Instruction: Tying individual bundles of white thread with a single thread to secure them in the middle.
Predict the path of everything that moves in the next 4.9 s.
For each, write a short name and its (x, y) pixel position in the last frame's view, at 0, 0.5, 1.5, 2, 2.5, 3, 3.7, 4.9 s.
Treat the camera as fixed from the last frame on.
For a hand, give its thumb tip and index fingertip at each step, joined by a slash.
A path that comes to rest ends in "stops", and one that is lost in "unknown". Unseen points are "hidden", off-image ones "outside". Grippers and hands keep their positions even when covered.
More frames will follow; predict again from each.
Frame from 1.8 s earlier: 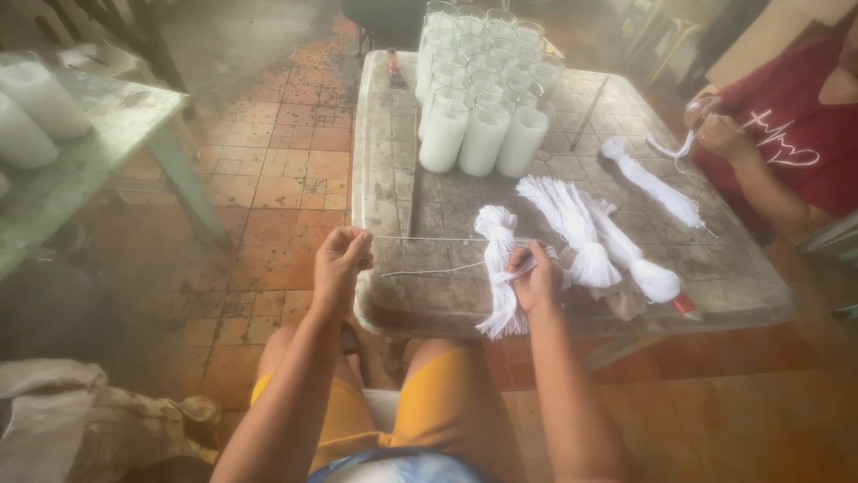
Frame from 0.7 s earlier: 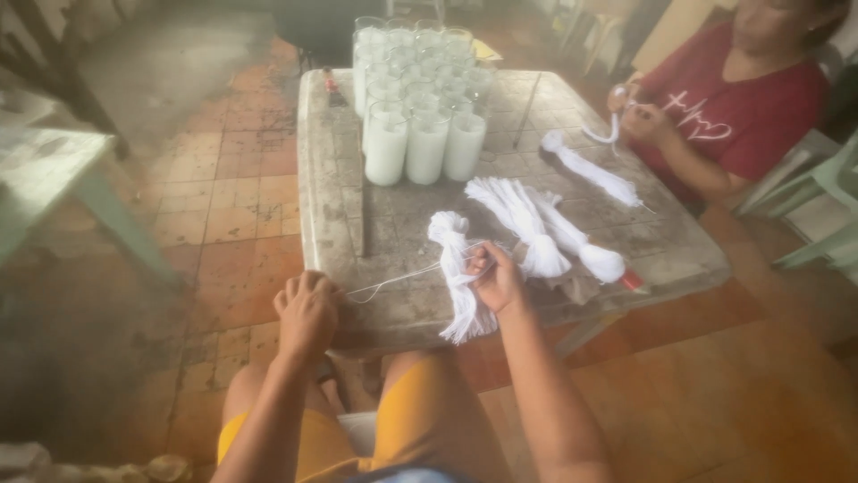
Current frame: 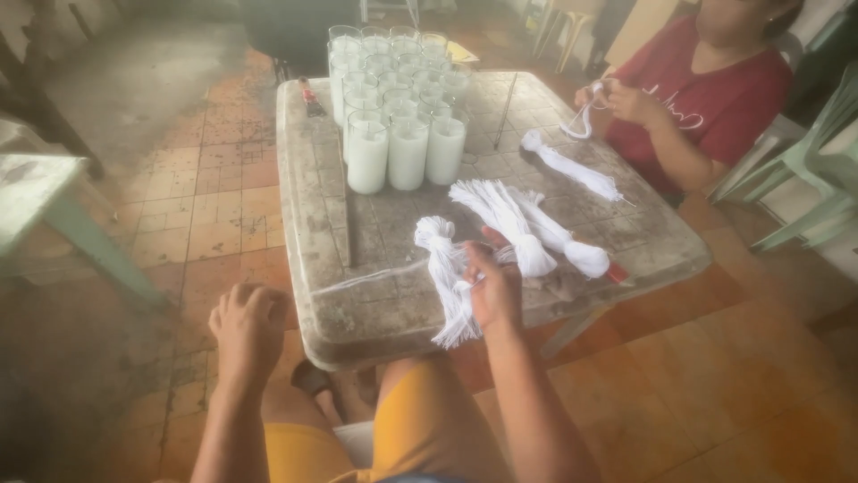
small bunch of looped white threads: (468, 283) (417, 342) (402, 338) (381, 364) (381, 368) (396, 355) (392, 374) (525, 288)
single white thread: (382, 275) (377, 319) (353, 329) (340, 331) (366, 324) (371, 325) (386, 339) hidden
left hand: (280, 301)/(283, 305) (384, 315)/(392, 305) (340, 326)/(345, 332) (354, 326)/(356, 332) (361, 328)/(362, 323) (372, 334)/(369, 336) (381, 341)/(382, 337) (365, 313)/(366, 313)
right hand: (468, 245)/(483, 231) (378, 318)/(401, 271) (377, 322)/(367, 329) (356, 334)/(359, 336) (375, 325)/(373, 331) (380, 327)/(378, 331) (412, 323)/(411, 348) (516, 243)/(551, 222)

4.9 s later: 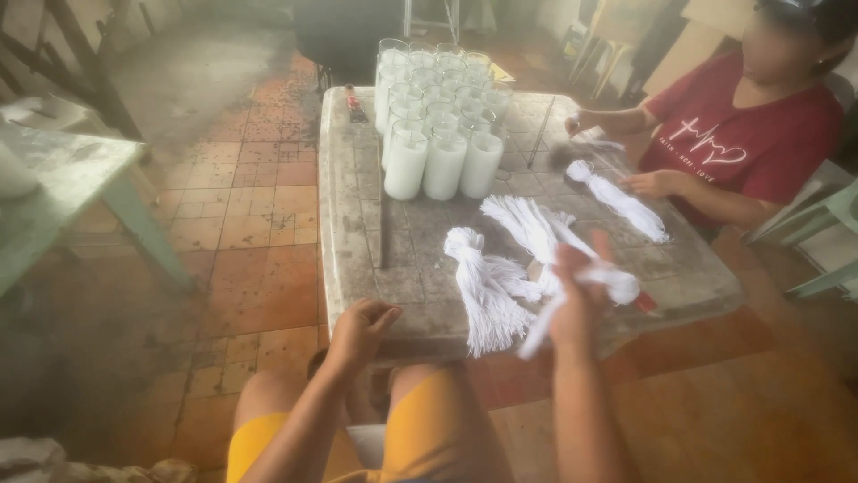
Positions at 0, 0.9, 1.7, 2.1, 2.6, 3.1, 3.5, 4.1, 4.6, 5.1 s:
small bunch of looped white threads: (558, 303) (503, 278) (505, 277) (506, 276) (505, 277) (506, 277) (516, 280) (481, 299) (494, 310) (492, 307)
single white thread: hidden hidden hidden hidden hidden hidden (296, 265) (406, 267) (435, 263) (425, 267)
left hand: (397, 312)/(398, 313) (415, 285)/(414, 276) (423, 281)/(423, 276) (420, 278)/(422, 275) (421, 281)/(421, 278) (420, 279)/(419, 281) (211, 251)/(209, 250) (435, 267)/(438, 269) (369, 264)/(365, 256) (378, 275)/(380, 274)
right hand: (553, 258)/(589, 241) (456, 263)/(471, 232) (455, 267)/(471, 230) (456, 266)/(471, 228) (457, 266)/(473, 228) (459, 265)/(472, 231) (481, 255)/(509, 229) (430, 278)/(429, 267) (513, 253)/(515, 261) (511, 254)/(510, 256)

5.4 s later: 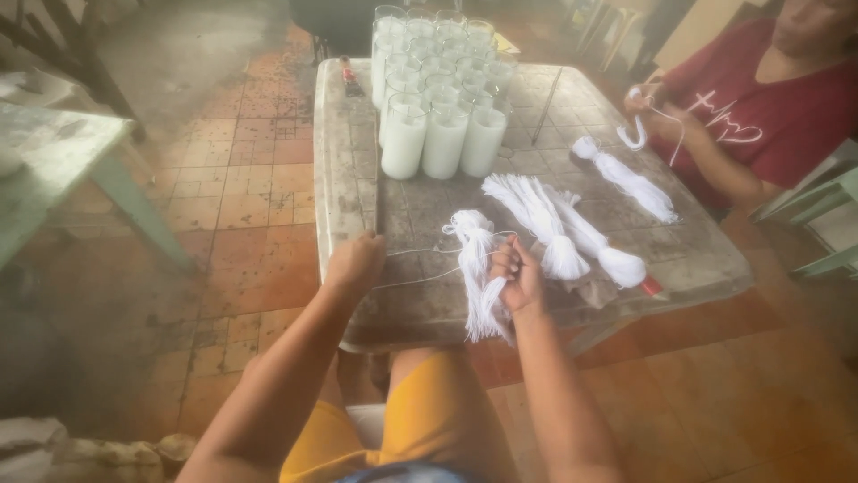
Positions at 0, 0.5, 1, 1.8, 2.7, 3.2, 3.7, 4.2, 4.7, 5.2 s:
small bunch of looped white threads: (493, 291) (491, 293) (497, 289) (441, 330) (409, 390) (450, 329) (445, 337) (436, 342) (481, 319) (536, 269)
single white thread: (426, 251) (426, 271) (425, 266) (376, 319) (422, 359) (412, 317) (413, 321) (433, 319) (452, 337) hidden
left hand: (374, 255)/(373, 258) (365, 285)/(364, 285) (359, 279)/(360, 274) (419, 326)/(422, 294) (413, 364)/(419, 365) (401, 325)/(398, 321) (406, 325)/(408, 330) (414, 326)/(416, 325) (431, 354)/(423, 363) (425, 360)/(423, 367)
right hand: (514, 237)/(514, 240) (511, 237)/(512, 239) (523, 240)/(519, 243) (411, 326)/(405, 323) (399, 351)/(392, 354) (416, 324)/(414, 329) (421, 319)/(421, 321) (452, 304)/(445, 311) (475, 300)/(501, 240) (462, 236)/(488, 206)

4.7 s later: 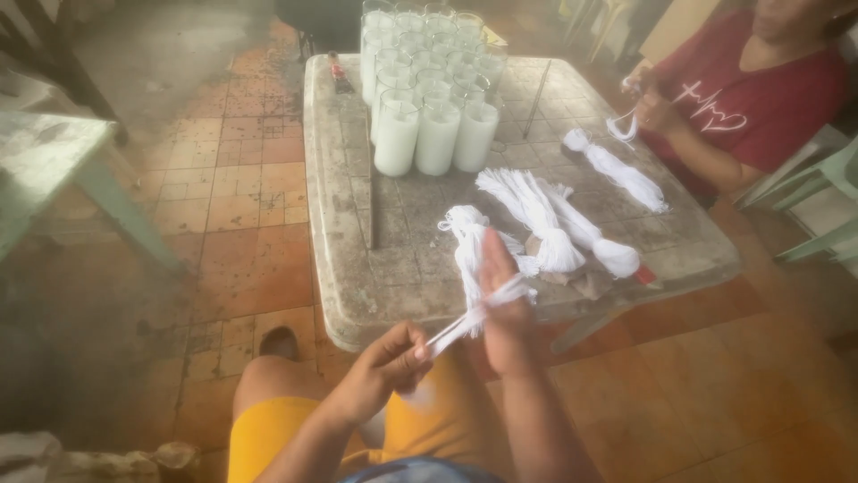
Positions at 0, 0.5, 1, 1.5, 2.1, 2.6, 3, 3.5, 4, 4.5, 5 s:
small bunch of looped white threads: (476, 314) (529, 262) (509, 266) (508, 266) (510, 266) (532, 272) (467, 279) (480, 279) (483, 271) (483, 268) (477, 273)
single white thread: hidden hidden hidden hidden (387, 244) (218, 249) (386, 271) (419, 249) (430, 264) stops
left hand: (427, 351)/(419, 360) (421, 357)/(419, 364) (390, 255)/(390, 252) (396, 260)/(396, 256) (352, 257)/(351, 260) (269, 249)/(282, 255) (429, 263)/(430, 272) (342, 252)/(349, 240) (330, 260)/(328, 252) (439, 374)/(437, 375) (444, 355)/(439, 343)
right hand: (469, 295)/(494, 234) (454, 232)/(479, 200) (440, 251)/(443, 237) (438, 252)/(442, 238) (451, 236)/(452, 222) (504, 220)/(504, 211) (419, 265)/(418, 263) (488, 235)/(485, 240) (504, 227)/(498, 228) stops

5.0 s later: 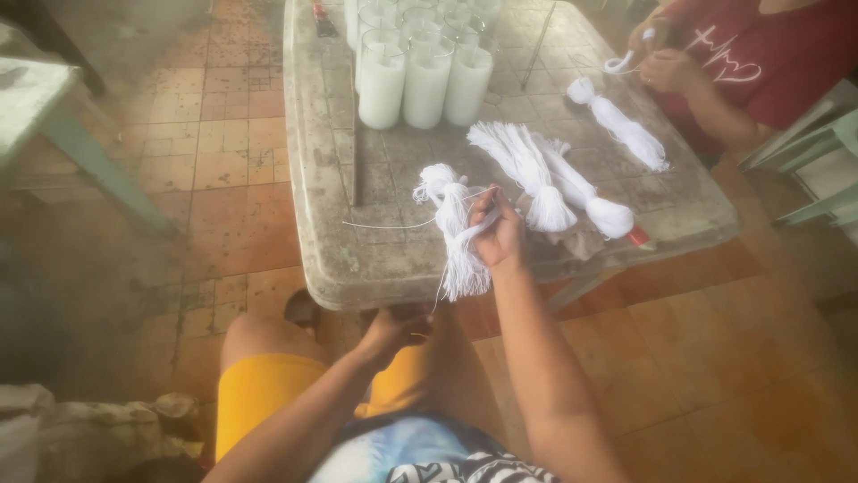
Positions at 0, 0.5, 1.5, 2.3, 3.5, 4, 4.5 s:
small bunch of looped white threads: (469, 235) (468, 241) (468, 241) (436, 231) (420, 277) (428, 272) (418, 263)
single white thread: (422, 224) (433, 287) (392, 214) (335, 246) (396, 227) (406, 233) (415, 234)
left hand: (434, 317)/(430, 305) (411, 319)/(410, 318) (304, 232)/(306, 227) (401, 218)/(408, 208) (387, 233)/(386, 234) (399, 235)/(397, 244) (397, 238)/(395, 240)
right hand: (497, 186)/(491, 186) (497, 189)/(490, 191) (484, 192)/(484, 196) (395, 225)/(395, 226) (401, 236)/(393, 242) (406, 233)/(410, 232) (435, 220)/(429, 236)

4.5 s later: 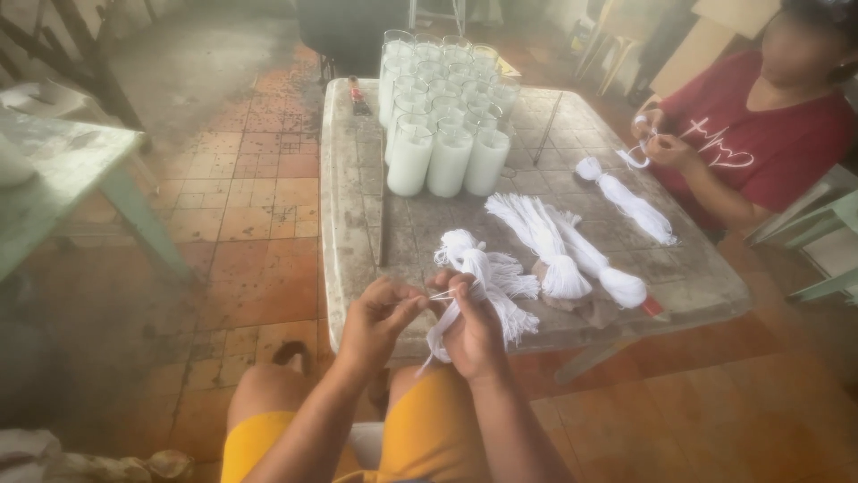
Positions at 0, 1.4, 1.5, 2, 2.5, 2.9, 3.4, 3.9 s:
small bunch of looped white threads: (444, 323) (530, 302) (528, 302) (517, 300) stops
left hand: (424, 298)/(421, 300) (441, 253)/(437, 255) (449, 255)/(439, 255) (439, 255)/(436, 252) (399, 239)/(403, 238) (426, 262)/(429, 261) (433, 259)/(432, 256) (353, 243)/(348, 251)
right hand: (461, 284)/(455, 298) (482, 262)/(518, 236) (479, 261)/(509, 234) (468, 268)/(490, 231) (464, 267)/(487, 229) (468, 269)/(488, 231) (469, 270)/(494, 229) (468, 270)/(501, 228)

